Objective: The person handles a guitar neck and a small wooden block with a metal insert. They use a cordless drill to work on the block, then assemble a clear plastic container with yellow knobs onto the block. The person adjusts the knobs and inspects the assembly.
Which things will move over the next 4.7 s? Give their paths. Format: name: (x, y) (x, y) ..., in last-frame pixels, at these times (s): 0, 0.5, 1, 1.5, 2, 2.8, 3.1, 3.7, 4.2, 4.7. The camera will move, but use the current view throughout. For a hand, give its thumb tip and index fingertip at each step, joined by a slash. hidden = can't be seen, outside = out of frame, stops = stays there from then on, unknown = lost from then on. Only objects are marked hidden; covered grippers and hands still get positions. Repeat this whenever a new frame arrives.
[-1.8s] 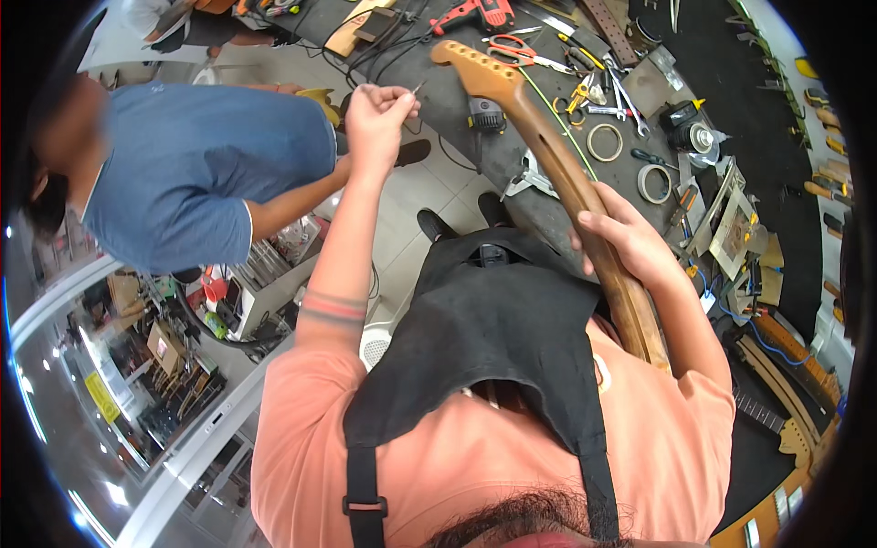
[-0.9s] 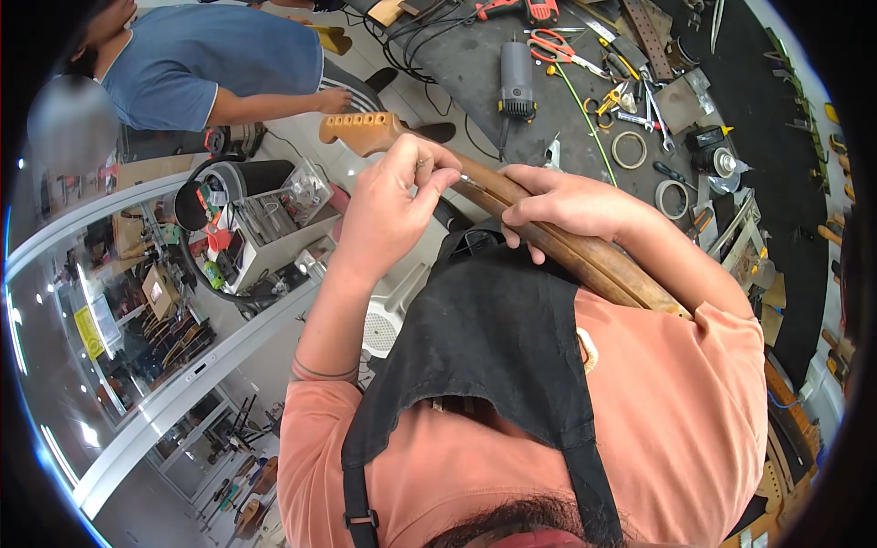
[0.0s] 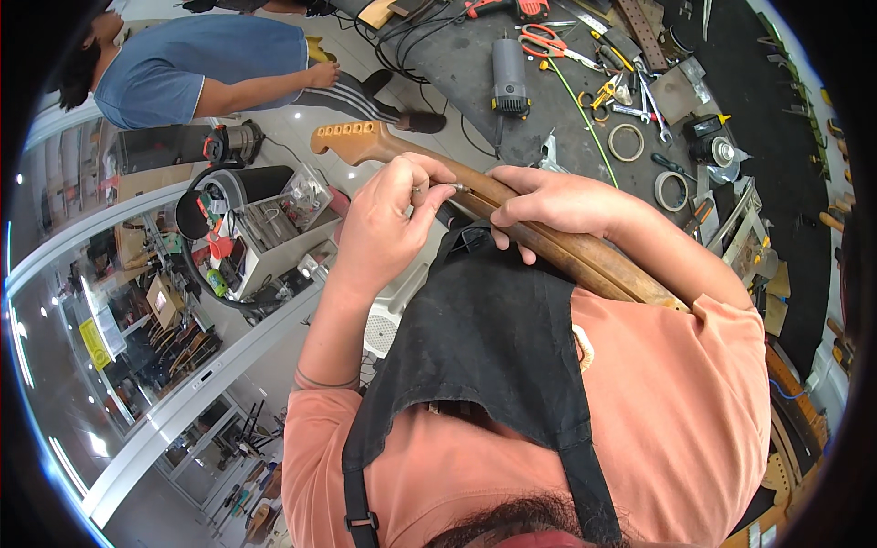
wooden guitar neck: (489, 199) (489, 197) (487, 198) (489, 200) (492, 197) (493, 195) (494, 195) (497, 193) (505, 191) (571, 159)
small metal router bit: (459, 188) (457, 185) (458, 190) (457, 194) (462, 197) (468, 184) (469, 185) (473, 184) (475, 177) (430, 169)
left hand: (446, 187)/(411, 196) (448, 190)/(423, 193) (445, 194)/(425, 195) (441, 197)/(417, 205) (448, 199)/(429, 209) (452, 192)/(435, 198) (453, 191)/(433, 197) (463, 190)/(437, 198) (459, 185)/(455, 188) (414, 185)/(389, 185)
right hand: (500, 221)/(480, 204) (502, 220)/(481, 203) (500, 221)/(481, 208) (502, 225)/(482, 205) (507, 224)/(485, 205) (510, 218)/(485, 196) (507, 216)/(485, 196) (511, 218)/(486, 195) (518, 215)/(496, 191) (585, 185)/(562, 159)

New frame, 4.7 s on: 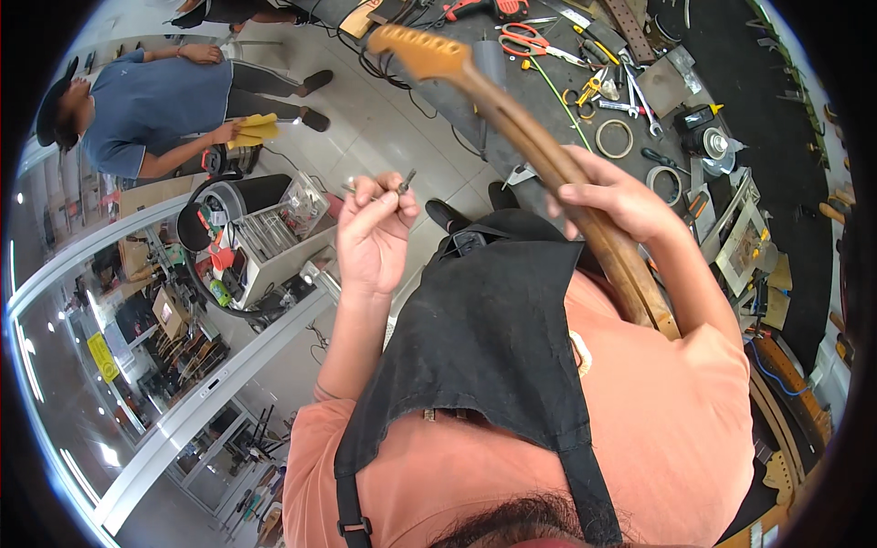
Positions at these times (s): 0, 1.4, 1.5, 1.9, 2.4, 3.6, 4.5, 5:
wooden guitar neck: (551, 162) (593, 184) (593, 185) (600, 204) stops
small metal router bit: (406, 182) (394, 182) (402, 165) (499, 91) hidden hidden hidden hidden
gray corded trim router: (489, 66) (489, 66) (489, 66) (489, 66) (489, 66) (489, 66) (496, 81) (431, 112)
short metal cutter bit: hidden hidden hidden hidden hidden hidden (497, 37) (438, 47)
left hand: (391, 199)/(367, 200) (397, 186)/(410, 185) (405, 171)/(417, 163) (497, 96)/(508, 90) (609, 134)/(619, 138) (436, 243)/(458, 238) (516, 74)/(473, 62) (435, 92)/(442, 92)
right hand: (561, 189)/(541, 162) (595, 228)/(615, 216) (596, 228)/(616, 214) (595, 246)/(619, 234) (472, 319)/(478, 321) (473, 346)/(480, 341) (532, 320)/(560, 307) (578, 238)/(588, 209)

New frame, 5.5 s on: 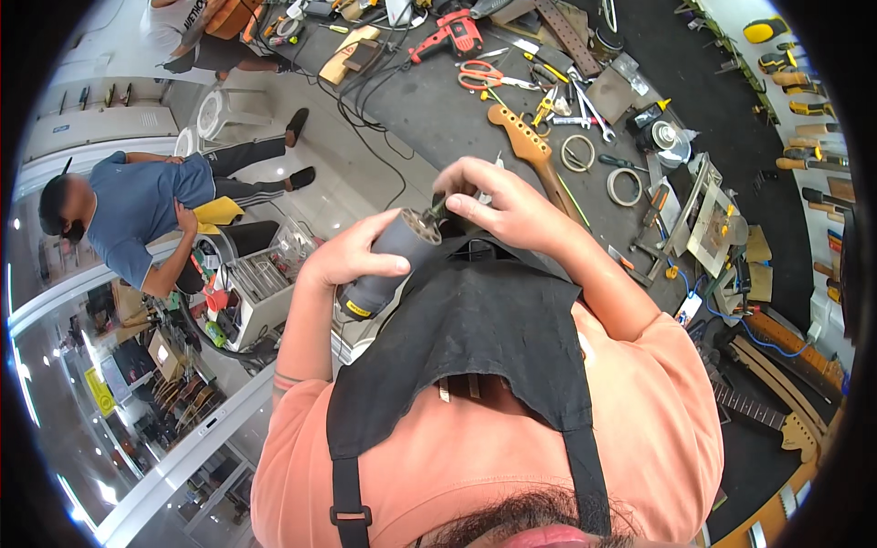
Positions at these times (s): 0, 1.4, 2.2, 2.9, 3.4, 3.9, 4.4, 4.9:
gray corded trim router: (391, 263) (420, 295) (393, 130) (419, 109) (416, 101) (416, 103) (416, 103) hidden
short metal cutter bit: (445, 200) (477, 254) hidden hidden hidden hidden (333, 296) (342, 368)
left hand: (409, 268)/(424, 226) (444, 303)/(455, 270) (411, 122)/(389, 112) (431, 109)/(411, 93) (423, 125)/(393, 90) (435, 190)/(435, 159) (326, 290)/(329, 294) (340, 359)/(345, 361)
right hand: (451, 204)/(444, 193) (487, 249)/(496, 243) (583, 175)/(589, 166) (579, 170)/(587, 165) (595, 157)/(602, 160) (477, 198)/(480, 209) (330, 293)/(336, 289) (327, 236)/(332, 232)

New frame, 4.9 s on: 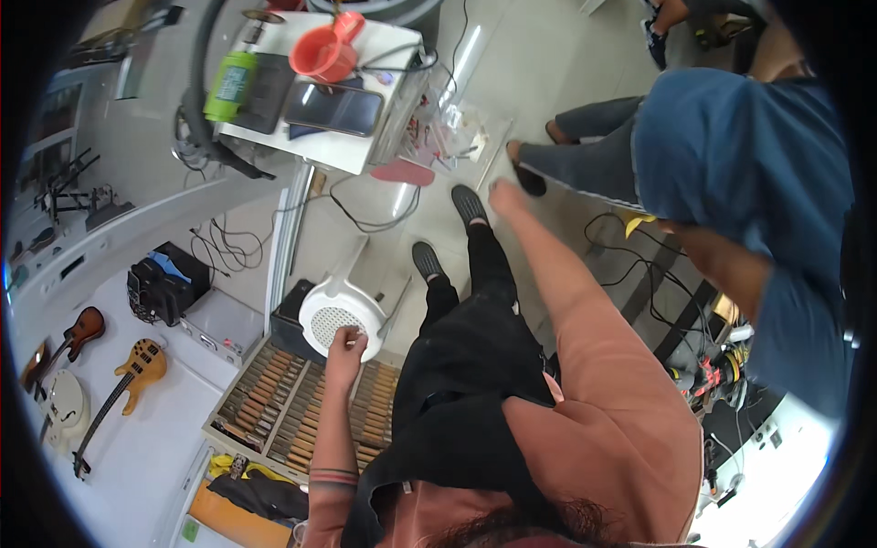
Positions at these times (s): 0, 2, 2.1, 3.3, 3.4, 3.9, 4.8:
clear plastic drawer of bits: (459, 137) (477, 140) (474, 140) (465, 131) (466, 129) (457, 127) (423, 123)
left hand: (364, 336)/(356, 330) (442, 166)/(431, 168) (439, 165)/(428, 167) (456, 107)/(421, 91) (456, 112)/(430, 92) (426, 235)/(422, 217) (427, 274)/(415, 261)
right hand: (492, 189)/(494, 189) (507, 135)/(507, 139) (504, 136)/(505, 139) (490, 149)/(502, 141) (486, 151)/(502, 142) (481, 145)/(493, 140) (427, 124)/(439, 117)

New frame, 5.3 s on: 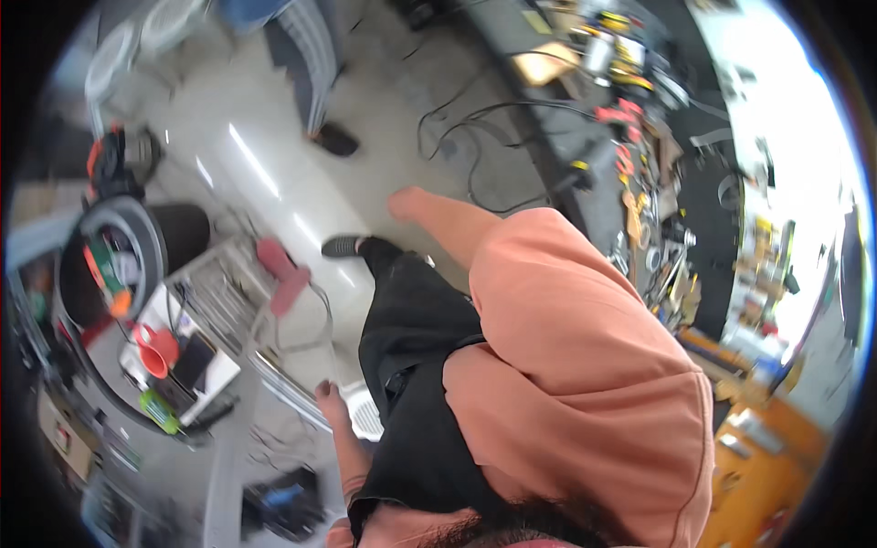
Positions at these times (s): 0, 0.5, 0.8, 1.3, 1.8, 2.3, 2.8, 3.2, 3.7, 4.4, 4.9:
yellow knob screw: hidden (628, 181) (628, 181) (628, 181) (628, 181) (628, 181) hidden hidden hidden hidden (655, 255)
left hand: (332, 381)/(325, 377) (349, 349)/(338, 338) (403, 335)/(391, 323) (598, 154)/(594, 120) (580, 166)/(582, 125) (582, 172)/(602, 139) (603, 157)/(608, 158) (599, 171)/(607, 167) (580, 185)/(586, 179) (597, 218)/(589, 216) (632, 251)/(627, 250)
right hand: (402, 214)/(400, 215) (523, 307)/(518, 300) (583, 300)/(581, 292) (577, 289)/(582, 277) (577, 293)/(583, 287) (576, 278)/(575, 278) (424, 363)/(416, 363) (436, 358)/(429, 357) (510, 375)/(506, 372) (632, 333)/(631, 332) (679, 272)/(683, 285)

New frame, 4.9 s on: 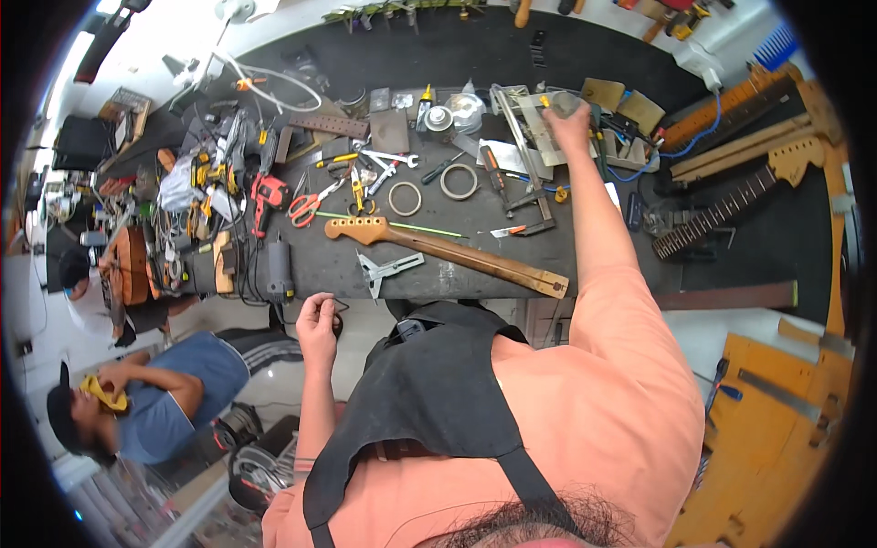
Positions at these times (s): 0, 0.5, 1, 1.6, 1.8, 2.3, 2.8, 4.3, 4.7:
yellow knob screw: (317, 303) (344, 317) (299, 391) (305, 464) (304, 455) (301, 444) (298, 433) (315, 425) (311, 430)
clear plastic router base with plate: (555, 121) (577, 144) (408, 317) (364, 420) (357, 415) (353, 402) stops
left hand: (331, 301)/(335, 299) (343, 311)/(349, 304) (311, 369)/(314, 350) (326, 457)/(326, 442) (326, 450)/(324, 436) (323, 441)/(323, 426) (317, 428)/(315, 420) (325, 428)/(320, 424) (320, 428)/(323, 421)
right hand: (545, 107)/(582, 100) (612, 132)/(605, 121) (442, 275)/(381, 279) (349, 362)/(328, 366) (342, 351)/(317, 368) (319, 337)/(314, 353) (312, 329)/(311, 347) (323, 345)/(318, 358) (322, 339)/(318, 357)

